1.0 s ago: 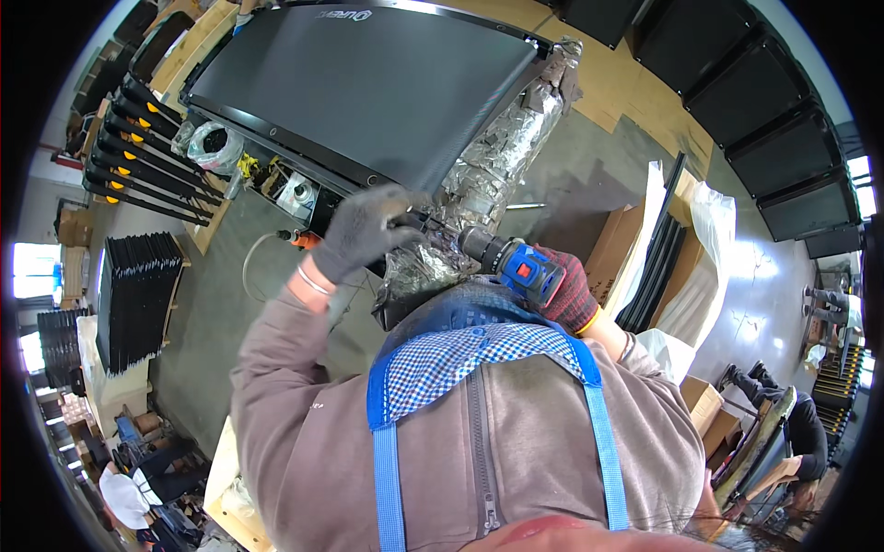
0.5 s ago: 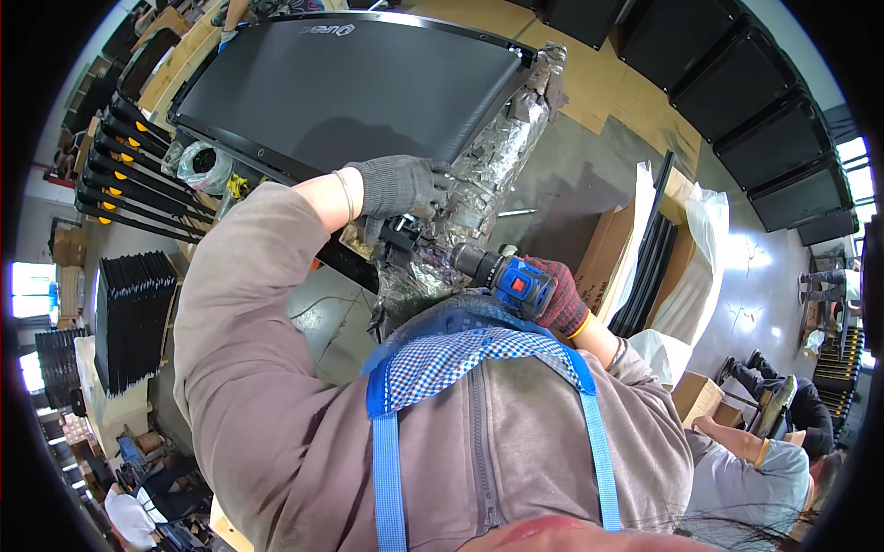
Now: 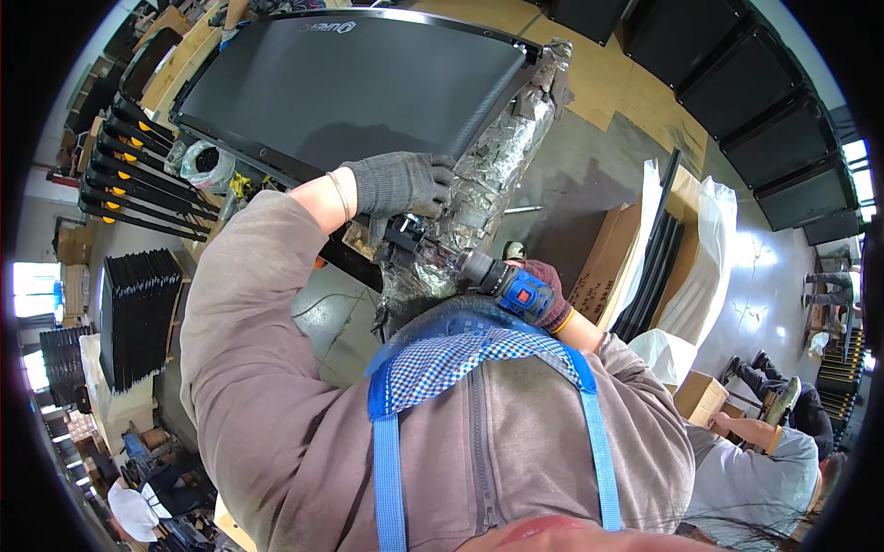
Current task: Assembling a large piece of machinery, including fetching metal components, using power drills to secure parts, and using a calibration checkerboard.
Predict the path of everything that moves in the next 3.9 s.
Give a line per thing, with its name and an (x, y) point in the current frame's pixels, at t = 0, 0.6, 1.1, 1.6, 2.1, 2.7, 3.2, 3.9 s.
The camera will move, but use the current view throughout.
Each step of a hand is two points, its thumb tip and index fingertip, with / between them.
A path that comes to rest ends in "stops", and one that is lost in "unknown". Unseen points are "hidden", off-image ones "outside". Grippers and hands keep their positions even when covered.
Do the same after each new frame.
blue cordless power drill: (514, 287) (506, 280) (505, 281) (503, 282) (522, 253) (584, 115) (586, 102) (578, 112)
left hand: (379, 224)/(431, 207) (396, 228)/(440, 197) (432, 196)/(441, 176) (428, 193)/(442, 171) (432, 198)/(440, 173) (460, 219)/(428, 177) (439, 217)/(416, 187) (439, 218)/(416, 187)
right hand: (501, 296)/(495, 270) (493, 293)/(487, 265) (494, 291)/(489, 262) (497, 293)/(489, 257) (528, 254)/(515, 223) (580, 132)/(572, 117) (581, 122)/(574, 100) (579, 117)/(570, 108)

